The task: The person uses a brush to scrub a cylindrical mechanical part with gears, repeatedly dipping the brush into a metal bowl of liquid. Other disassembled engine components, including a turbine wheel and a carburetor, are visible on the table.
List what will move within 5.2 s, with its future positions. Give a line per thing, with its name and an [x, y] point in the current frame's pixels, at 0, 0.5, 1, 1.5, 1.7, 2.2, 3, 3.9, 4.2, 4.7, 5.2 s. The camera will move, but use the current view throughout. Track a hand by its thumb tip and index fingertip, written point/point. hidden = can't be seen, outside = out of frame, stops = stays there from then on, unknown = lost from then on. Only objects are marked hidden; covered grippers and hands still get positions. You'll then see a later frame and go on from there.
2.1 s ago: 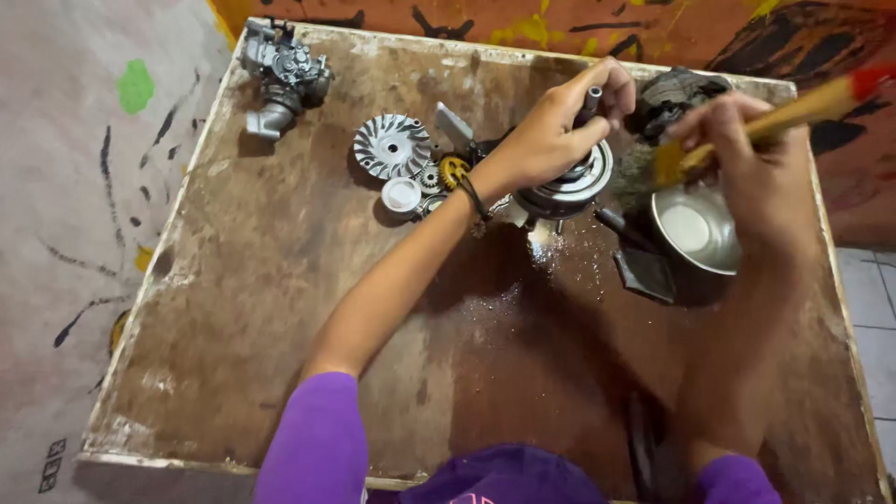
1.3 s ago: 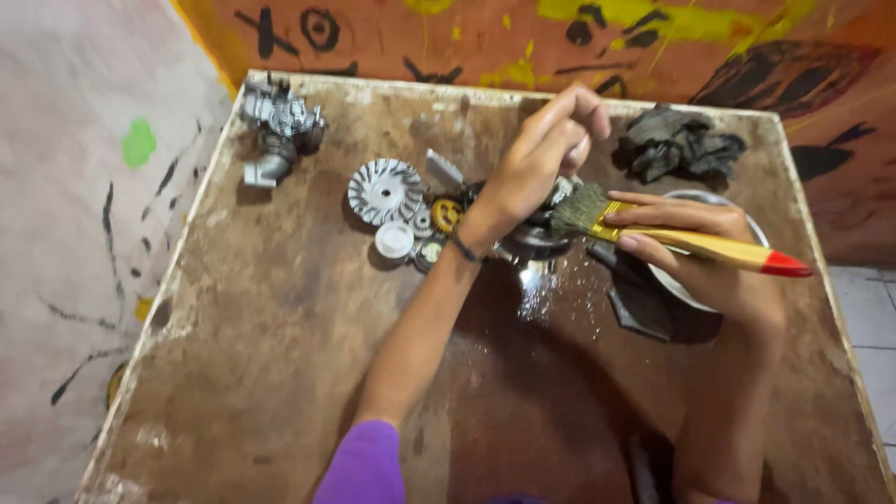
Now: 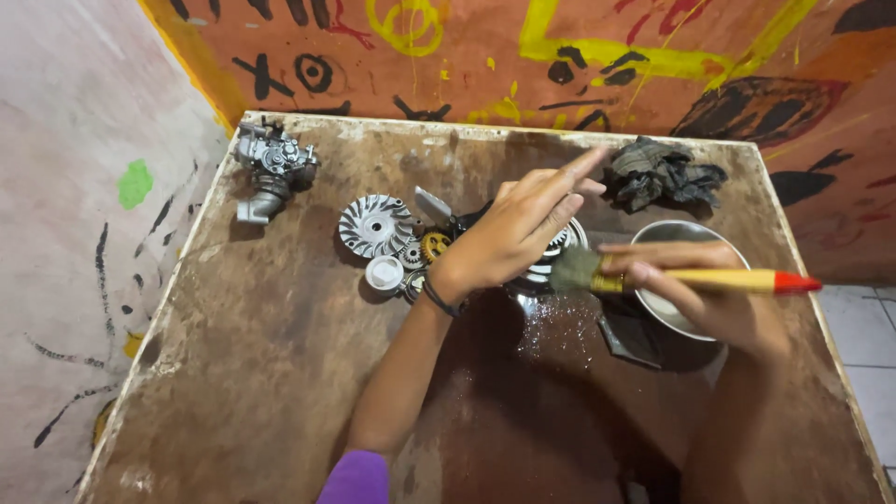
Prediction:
yellow paintbrush with red-tipped handle: [683, 277] [669, 288] [659, 285] [660, 298] [653, 304] [668, 317] [674, 311] [683, 297] [682, 294] [670, 298] [665, 310]
metal crankshaft assembly with gear and connecting rod: [543, 255] [540, 251] [535, 242] [538, 245] [537, 247] [538, 253] [551, 254] [545, 257] [537, 253] [537, 243] [540, 233]
left hand: [581, 206]/[599, 143] [570, 208]/[588, 132] [547, 208]/[581, 143] [554, 205]/[558, 194] [565, 205]/[563, 192] [564, 202]/[555, 196] [567, 214]/[567, 203] [562, 216]/[558, 209] [559, 212]/[555, 204] [551, 198]/[559, 182] [544, 187]/[547, 175]
right hand: [630, 285]/[611, 274] [622, 268]/[610, 254] [613, 275]/[597, 257] [614, 281]/[598, 264] [611, 284]/[596, 266] [619, 300]/[600, 280] [621, 302]/[598, 290] [627, 290]/[607, 281] [626, 286]/[604, 280] [620, 296]/[599, 286] [617, 293]/[598, 283]

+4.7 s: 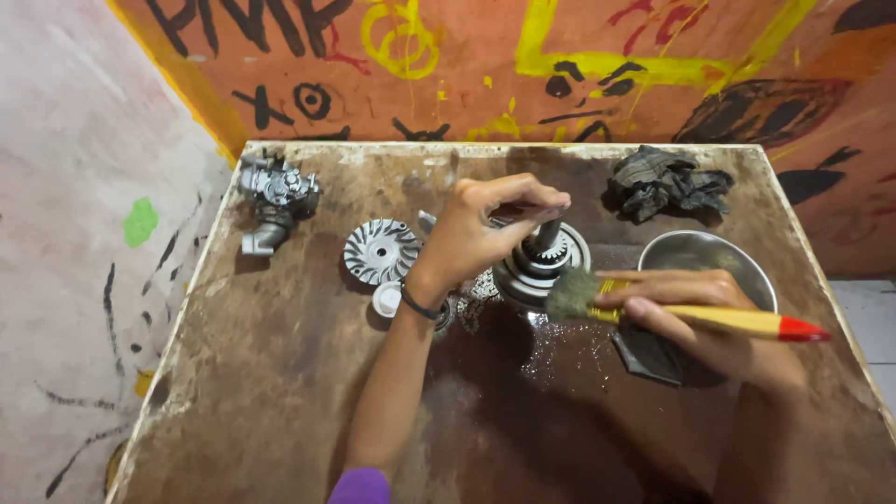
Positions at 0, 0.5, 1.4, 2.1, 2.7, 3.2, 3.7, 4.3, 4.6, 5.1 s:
yellow paintbrush with red-tipped handle: [683, 314] [679, 324] [708, 316] [692, 304] [701, 300] [697, 313] stops
left hand: [553, 217]/[560, 200] [545, 205]/[547, 194] [554, 226]/[566, 205] [559, 222]/[569, 203] [567, 229]/[584, 202] [564, 221]/[576, 209] [565, 225]/[572, 210] [566, 225]/[562, 214] [567, 228]/[558, 215] [576, 230]/[551, 219]
right hand: [631, 313]/[608, 303] [628, 309]/[608, 299] [648, 308]/[627, 299] [639, 304]/[622, 294] [646, 284]/[627, 273] [633, 312]/[611, 298] [639, 297]/[620, 285] [634, 315]/[612, 301] [635, 322]/[611, 311] [640, 300]/[620, 284]

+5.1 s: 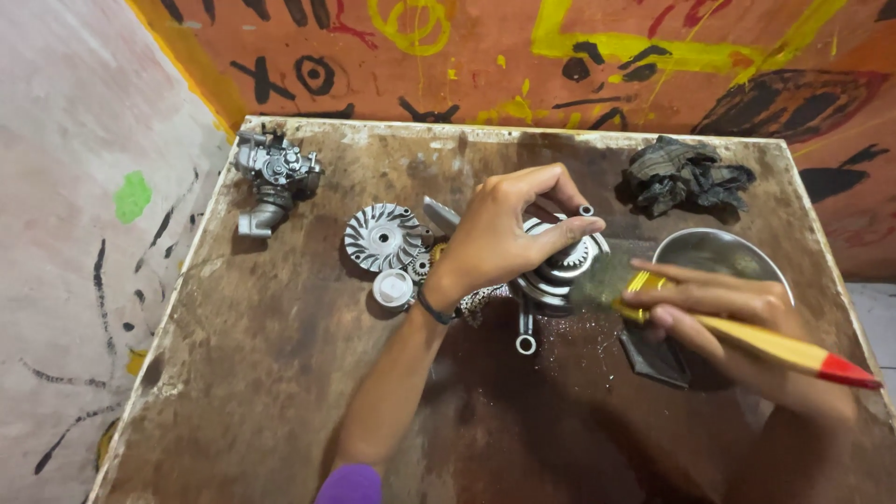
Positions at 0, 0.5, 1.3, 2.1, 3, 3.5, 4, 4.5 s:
yellow paintbrush with red-tipped handle: [724, 328] [718, 301] [728, 309] [740, 319] [739, 313] [730, 311] [738, 316] [734, 326]
left hand: [601, 226]/[572, 213] [590, 214]/[608, 189] [580, 215]/[610, 177] [593, 236]/[606, 210] [603, 235]/[594, 203] [603, 225]/[596, 197] [602, 231]/[608, 197] [596, 227]/[595, 196]
right hand: [664, 303]/[643, 285] [665, 278]/[646, 264] [666, 286]/[644, 273] [666, 305]/[640, 300] [678, 285]/[660, 267] [672, 285]/[660, 270] [668, 311]/[644, 290] [659, 328]/[637, 304]

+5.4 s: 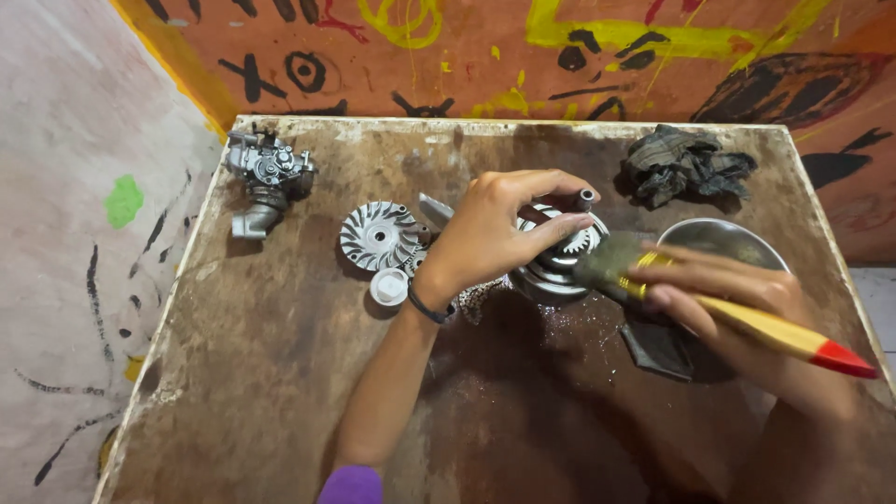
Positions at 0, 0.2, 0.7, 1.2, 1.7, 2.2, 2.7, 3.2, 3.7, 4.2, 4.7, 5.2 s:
yellow paintbrush with red-tipped handle: [722, 311] [727, 334] [730, 326] [732, 306] [731, 323] [727, 338] [730, 310] [721, 325] [728, 327] [730, 337] [724, 336] [726, 290]
left hand: [587, 223]/[586, 193] [590, 227]/[589, 195] [589, 228]/[591, 197] [586, 224]/[590, 195] [591, 230]/[587, 197] [596, 230]/[583, 202] [604, 228]/[583, 200] [576, 227]/[608, 190] [580, 232]/[591, 209] [590, 237]/[583, 209] [596, 240]/[585, 212] [586, 225]/[586, 193]
right hand: [656, 311]/[635, 286] [660, 328]/[635, 303] [662, 298]/[646, 273] [663, 299]/[642, 278] [654, 336]/[626, 314] [663, 313]/[642, 290] [660, 297]/[643, 271] [654, 322]/[633, 298] [665, 326]/[640, 302] [677, 325]/[653, 307] [662, 323]/[641, 306] [660, 272]/[650, 254]

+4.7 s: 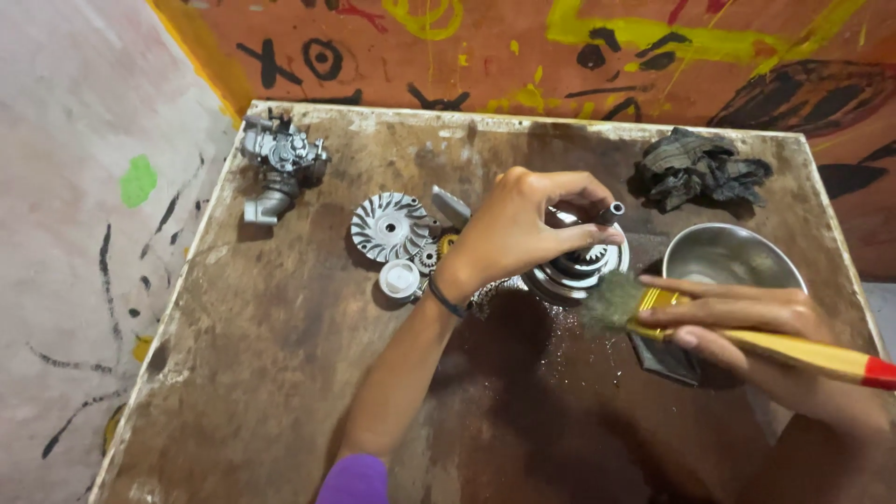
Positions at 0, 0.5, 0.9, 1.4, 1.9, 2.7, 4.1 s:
yellow paintbrush with red-tipped handle: [745, 340] [749, 294] [743, 328] [748, 300] [737, 333] [738, 311] [737, 312]
left hand: [619, 237]/[609, 209] [609, 222]/[610, 190] [603, 219]/[608, 189] [610, 222]/[611, 191] [605, 220]/[607, 189] [605, 219]/[608, 187] [619, 221]/[602, 191]
right hand: [680, 324]/[660, 307] [682, 273]/[671, 255] [675, 302]/[660, 284] [681, 278]/[667, 262] [666, 324]/[647, 303] [677, 277]/[670, 260] [659, 312]/[638, 291]

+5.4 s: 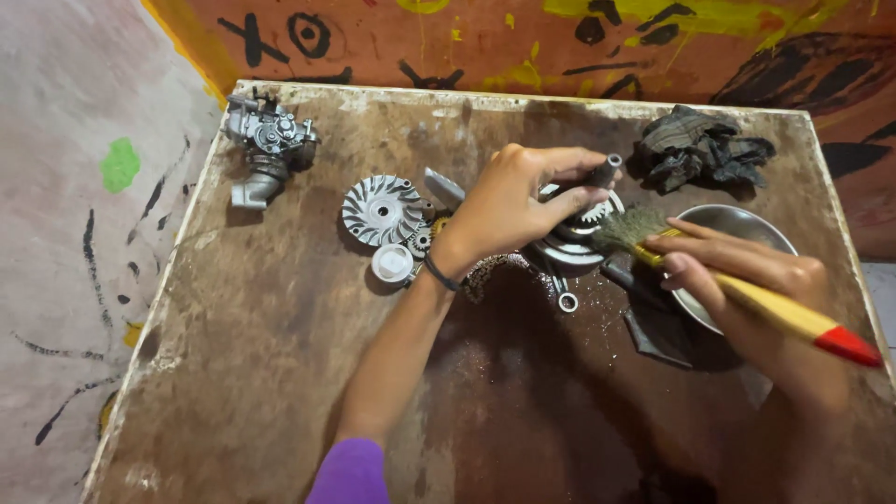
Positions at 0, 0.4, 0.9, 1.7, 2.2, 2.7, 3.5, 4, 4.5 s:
yellow paintbrush with red-tipped handle: [736, 288] [735, 309] [735, 288] [742, 270] [734, 288] [722, 307] [723, 290] [726, 274] [720, 297]
left hand: [597, 196]/[607, 160] [593, 186]/[590, 156] [611, 206]/[593, 176] [587, 194]/[612, 173] [586, 194]/[607, 166] [587, 194]/[602, 165] [585, 197]/[598, 164] [587, 197]/[596, 161] [583, 194]/[588, 159]
right hand: [673, 257]/[663, 240] [663, 275]/[648, 256] [670, 256]/[660, 239] [681, 241]/[664, 236] [659, 277]/[643, 279] [664, 268]/[654, 247] [668, 246]/[660, 235] [664, 252]/[657, 236] [652, 290]/[636, 280]

